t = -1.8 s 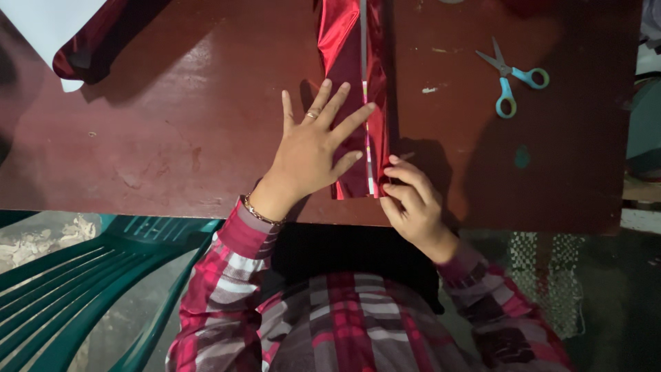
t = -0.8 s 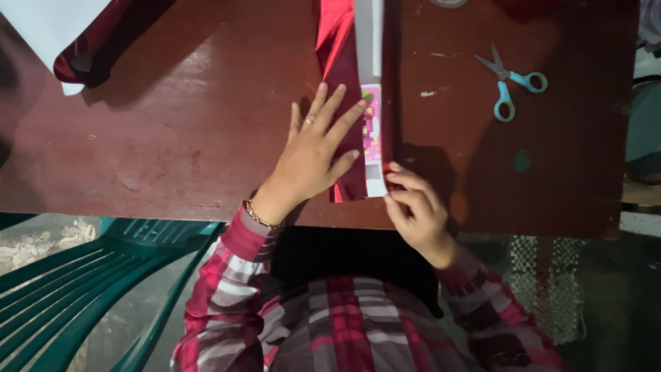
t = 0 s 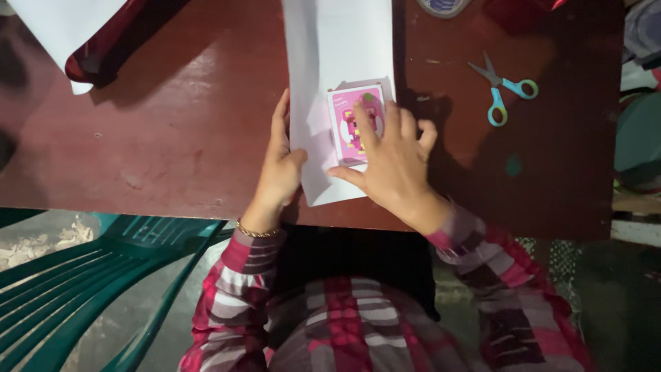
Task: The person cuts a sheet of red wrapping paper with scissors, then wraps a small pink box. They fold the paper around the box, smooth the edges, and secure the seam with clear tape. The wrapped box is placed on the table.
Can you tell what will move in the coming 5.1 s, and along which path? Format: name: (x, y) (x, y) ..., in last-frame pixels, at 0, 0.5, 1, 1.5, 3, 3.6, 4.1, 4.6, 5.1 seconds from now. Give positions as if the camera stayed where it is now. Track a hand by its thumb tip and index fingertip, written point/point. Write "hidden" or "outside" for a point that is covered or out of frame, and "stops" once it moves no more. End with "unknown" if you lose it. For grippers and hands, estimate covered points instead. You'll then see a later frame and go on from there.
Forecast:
red foil wrapping paper sheet with white back: (341, 93) (351, 99) (355, 124) (348, 126) (335, 124) (347, 115) (357, 111) (347, 115) (347, 111)
small pink box: (357, 124) (357, 127) (359, 117) (358, 124) (349, 137) (344, 137) (348, 134) (334, 136) (322, 136)
left hand: (303, 158)/(289, 91) (288, 152)/(293, 83) (290, 140)/(301, 91) (256, 140)/(234, 100) (265, 154)/(215, 125) (330, 189)/(275, 133) (347, 179)/(333, 133) (247, 116)/(278, 92) (257, 107)/(274, 72)
right hand: (330, 172)/(358, 102) (329, 166)/(358, 95) (363, 160)/(367, 92) (359, 159)/(363, 103) (339, 179)/(356, 123) (337, 178)/(351, 122) (365, 165)/(357, 128) (340, 156)/(329, 120) (309, 133)/(287, 96)

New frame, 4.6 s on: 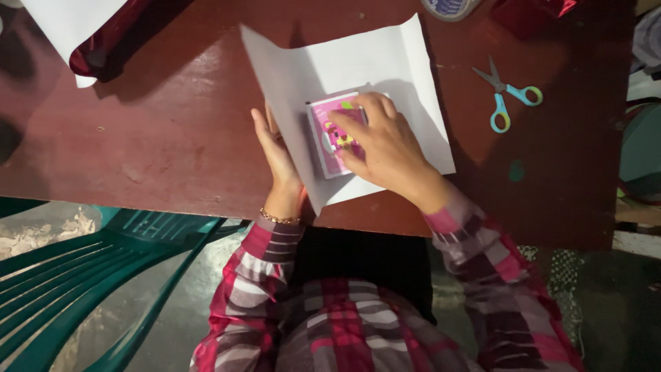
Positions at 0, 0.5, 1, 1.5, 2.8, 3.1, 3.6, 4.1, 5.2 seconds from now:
red foil wrapping paper sheet with white back: (353, 114) (354, 110) (357, 108) (361, 105) (353, 100) stops
left hand: (254, 112)/(285, 89) (264, 104)/(282, 69) (277, 100)/(281, 62) (282, 100)/(284, 64) (333, 115)/(321, 72) (339, 132)/(323, 86) (348, 140)/(329, 90) (361, 150)/(334, 87) (363, 154)/(352, 99)
right hand: (345, 155)/(335, 118) (315, 131)/(294, 94) (332, 141)/(318, 94) (302, 119)/(292, 68) (362, 122)/(367, 123) (364, 119)/(372, 119) (366, 118)/(372, 105) (369, 123)/(368, 100) (424, 128)/(425, 115)

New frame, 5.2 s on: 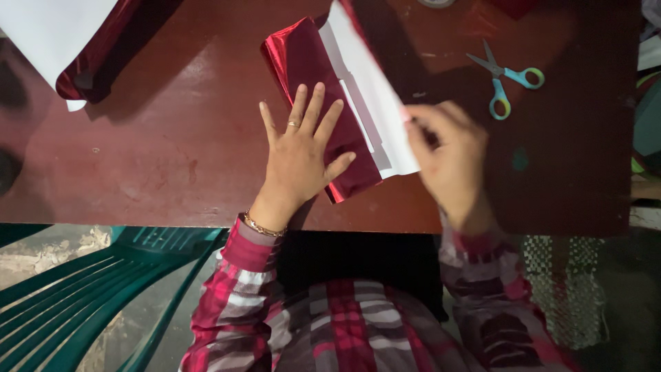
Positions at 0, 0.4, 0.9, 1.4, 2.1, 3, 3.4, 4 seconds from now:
red foil wrapping paper sheet with white back: (339, 103) (322, 105) (324, 108) (324, 110) (320, 109) (374, 74) (375, 78) (370, 66)
left hand: (353, 154)/(336, 101) (341, 154)/(332, 105) (296, 131)/(298, 101) (314, 119)/(284, 85) (299, 119)/(261, 82) (354, 88)/(336, 57) (346, 77)/(339, 62) (341, 67)/(333, 66)
right hand: (409, 125)/(408, 111) (331, 160)/(330, 144) (329, 165)/(326, 148) (321, 171)/(322, 153) (350, 115)/(349, 85) (398, 84)/(402, 51) (396, 87)/(398, 53) (395, 90)/(404, 51)

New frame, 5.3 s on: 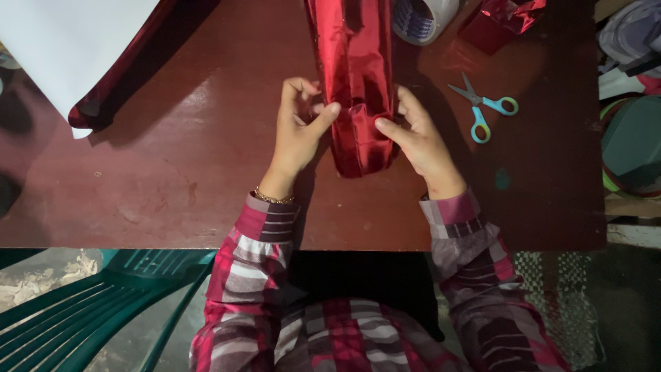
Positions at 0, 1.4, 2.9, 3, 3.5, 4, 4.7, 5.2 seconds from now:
red foil wrapping paper sheet with white back: (354, 83) (380, 111) (350, 93) (351, 94) (348, 98) (345, 99) (356, 100) (355, 101)
left hand: (337, 106)/(314, 91) (355, 134)/(353, 89) (328, 100)/(326, 99) (329, 100)/(320, 98) (330, 108)/(312, 80) (340, 116)/(347, 107) (348, 123)/(349, 112) (350, 123)/(349, 114)
right hand: (379, 120)/(383, 81) (437, 148)/(446, 150) (370, 123)/(375, 88) (369, 123)/(375, 89) (364, 126)/(376, 87) (361, 128)/(360, 97) (453, 5)/(461, 6) (458, 4)/(459, 5)

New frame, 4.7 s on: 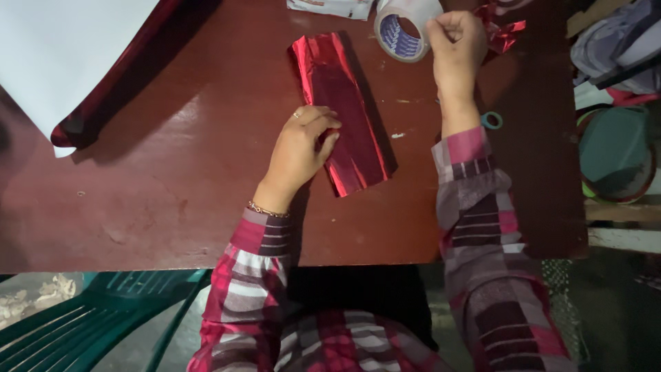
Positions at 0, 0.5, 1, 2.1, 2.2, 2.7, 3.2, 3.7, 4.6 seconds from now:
roll of clear tape: (408, 28) (403, 28) (404, 49) (410, 67) (411, 67) (410, 62) (413, 54) (395, 61) (395, 61)
left hand: (335, 135)/(336, 126) (336, 136)/(336, 127) (337, 137)/(336, 128) (337, 137)/(336, 128) (337, 137)/(336, 127) (337, 136)/(336, 127) (336, 137)/(336, 127) (334, 134)/(335, 123) (321, 142)/(323, 124)
right hand: (431, 22)/(438, 23) (436, 21)/(437, 22) (422, 39)/(427, 41) (429, 70)/(427, 71) (430, 70)/(427, 72) (426, 68)/(425, 72) (412, 84)/(418, 79) (357, 143)/(379, 91) (353, 146)/(375, 93)

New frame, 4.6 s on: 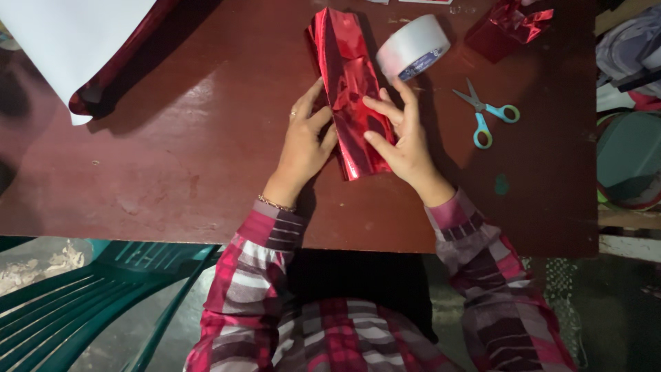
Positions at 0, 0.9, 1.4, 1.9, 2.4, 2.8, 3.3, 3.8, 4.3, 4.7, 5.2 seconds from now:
red foil wrapping paper sheet with white back: (353, 93) (352, 96) (350, 90) (348, 90) (381, 70) (381, 70) (345, 65) (340, 82) (332, 83) stops
roll of clear tape: (413, 49) (412, 50) (411, 50) (405, 64) (425, 51) (423, 50) (414, 63) (409, 66) (412, 70) (411, 70) (406, 75)
left hand: (335, 128)/(338, 110) (337, 116)/(322, 89) (332, 112)/(317, 90) (325, 113)/(323, 87) (346, 83)/(359, 67) (348, 85)/(363, 65) (313, 84)/(321, 71) (315, 102)/(290, 63) (392, 68)/(389, 41) (407, 54)/(402, 54) (408, 50)/(405, 52)
right hand: (368, 135)/(395, 80) (382, 132)/(405, 73) (380, 131)/(408, 67) (413, 80)/(418, 79) (428, 62)/(433, 61) (432, 53)/(436, 56) (438, 60)/(443, 59) (433, 62)/(435, 58) (435, 65)/(437, 62) (447, 60)/(459, 39) (415, 59)/(420, 47)

